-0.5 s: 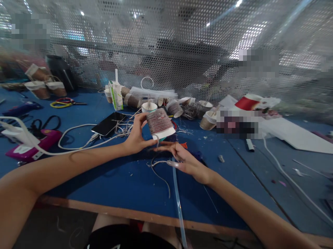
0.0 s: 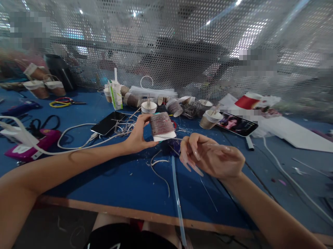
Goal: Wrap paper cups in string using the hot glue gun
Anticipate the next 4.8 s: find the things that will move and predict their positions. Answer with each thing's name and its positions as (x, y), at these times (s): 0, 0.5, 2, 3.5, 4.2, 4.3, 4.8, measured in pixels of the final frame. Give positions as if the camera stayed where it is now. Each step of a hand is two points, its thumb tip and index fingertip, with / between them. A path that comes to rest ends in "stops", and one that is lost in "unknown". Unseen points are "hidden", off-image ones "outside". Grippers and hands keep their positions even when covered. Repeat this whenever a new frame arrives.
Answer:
right hand: (220, 148)/(199, 152) (204, 137)/(200, 142) (186, 150)/(184, 160) (191, 143)/(191, 161) (200, 138)/(197, 155) (202, 137)/(199, 154) (201, 132)/(200, 151)

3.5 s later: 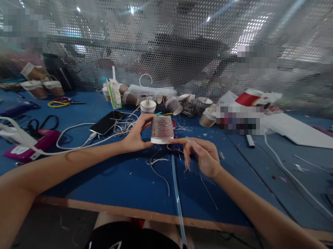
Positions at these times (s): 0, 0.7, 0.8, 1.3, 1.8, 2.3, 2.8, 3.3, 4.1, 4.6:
string-wrapped paper cup: (162, 130) (162, 130) (162, 130) (161, 129) (166, 135) (165, 138) (162, 130) (162, 130) (163, 131) (165, 134)
left hand: (157, 143)/(157, 117) (157, 144)/(154, 117) (157, 144)/(154, 117) (156, 145)/(154, 117) (157, 155)/(161, 119) (160, 153)/(165, 121) (159, 144)/(158, 118) (159, 144)/(158, 118) (159, 146)/(158, 119) (159, 154)/(160, 119)
right hand: (191, 141)/(190, 159) (199, 136)/(197, 154) (201, 134)/(199, 153) (201, 130)/(200, 149) (172, 162)/(187, 131) (172, 153)/(182, 132) (179, 158)/(184, 163) (192, 137)/(193, 152) (202, 131)/(201, 140) (174, 159)/(185, 140)

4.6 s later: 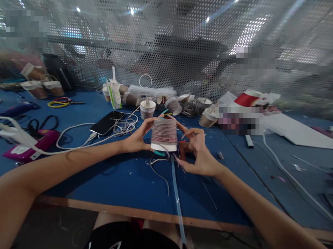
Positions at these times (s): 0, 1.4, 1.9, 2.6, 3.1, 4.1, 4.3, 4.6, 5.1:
string-wrapped paper cup: (164, 134) (155, 122) (155, 123) (155, 124) (155, 124) (155, 121) stops
blue hot glue gun: (179, 148) (177, 145) (188, 136) (184, 148) (184, 149) (191, 146) (193, 146) (193, 144) (194, 140)
left hand: (158, 154)/(160, 120) (154, 135)/(148, 110) (151, 135)/(150, 111) (153, 136)/(151, 112) (154, 137)/(152, 112) (150, 135)/(147, 112) stops
right hand: (174, 158)/(185, 140) (188, 149)/(183, 142) (184, 142)/(185, 139) (178, 150)/(184, 156) (181, 152)/(187, 156) (185, 150)/(193, 153) (186, 150)/(194, 152) (187, 148)/(195, 152) (190, 145)/(196, 148)

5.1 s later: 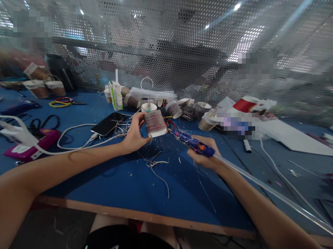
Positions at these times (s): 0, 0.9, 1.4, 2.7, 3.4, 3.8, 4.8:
string-wrapped paper cup: (155, 123) (159, 125) (161, 129) (160, 131) stops
blue hot glue gun: (195, 144) (184, 153) stops
left hand: (151, 136)/(147, 114) (157, 140)/(149, 113) (160, 142)/(156, 116) (157, 144)/(158, 119) (157, 144)/(158, 119) (157, 146)/(158, 119) (159, 143)/(155, 118)
right hand: (190, 148)/(196, 151) (174, 151)/(180, 154) (194, 142)/(180, 156) (199, 134)/(198, 139) (196, 136)/(195, 150) (197, 129)/(198, 145) (200, 129)/(198, 143)

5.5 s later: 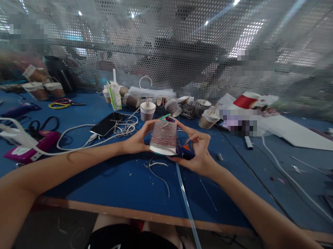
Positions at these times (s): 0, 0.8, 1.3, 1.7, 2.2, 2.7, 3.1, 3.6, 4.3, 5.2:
string-wrapped paper cup: (164, 138) (151, 119) (157, 125) (157, 126) (158, 127) (159, 128) (158, 128) (159, 129) (164, 134) (148, 118)
left hand: (159, 153)/(162, 122) (153, 130)/(142, 107) (156, 134)/(152, 113) (156, 135)/(152, 113) (154, 137)/(154, 114) (155, 139)/(155, 115) (154, 139)/(155, 115) (156, 140)/(155, 116) (158, 154)/(159, 120) (153, 136)/(138, 109)
right hand: (170, 155)/(188, 144) (176, 157)/(183, 153) (171, 163)/(172, 161) (183, 149)/(181, 152) (187, 150)/(182, 154) (200, 139)/(185, 148) (190, 145)/(188, 151) (195, 138)/(190, 154) (172, 155)/(182, 143) (187, 149)/(190, 130)

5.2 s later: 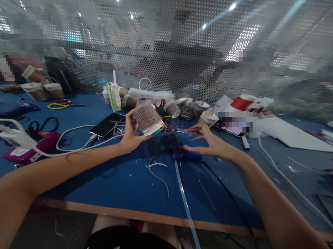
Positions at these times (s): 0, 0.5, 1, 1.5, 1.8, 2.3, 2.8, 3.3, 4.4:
string-wrapped paper cup: (148, 119) (153, 122) (157, 128) (155, 126) (154, 126) stops
blue hot glue gun: (181, 151) (179, 150) (206, 133) (198, 146) (198, 147) (180, 153) (184, 152) (188, 149) (175, 145)
left hand: (153, 137)/(138, 110) (156, 141)/(143, 112) (156, 141)/(148, 115) (153, 137)/(150, 115) (152, 137)/(148, 115) (152, 137)/(147, 116) (151, 136)/(145, 115) stops
right hand: (186, 150)/(189, 131) (185, 154)/(183, 148) (187, 134)/(192, 134) (177, 147)/(177, 147) (180, 147)/(185, 152) (171, 153)/(180, 159) (173, 153)/(182, 159) (174, 149)/(185, 157) (183, 151)/(187, 138)

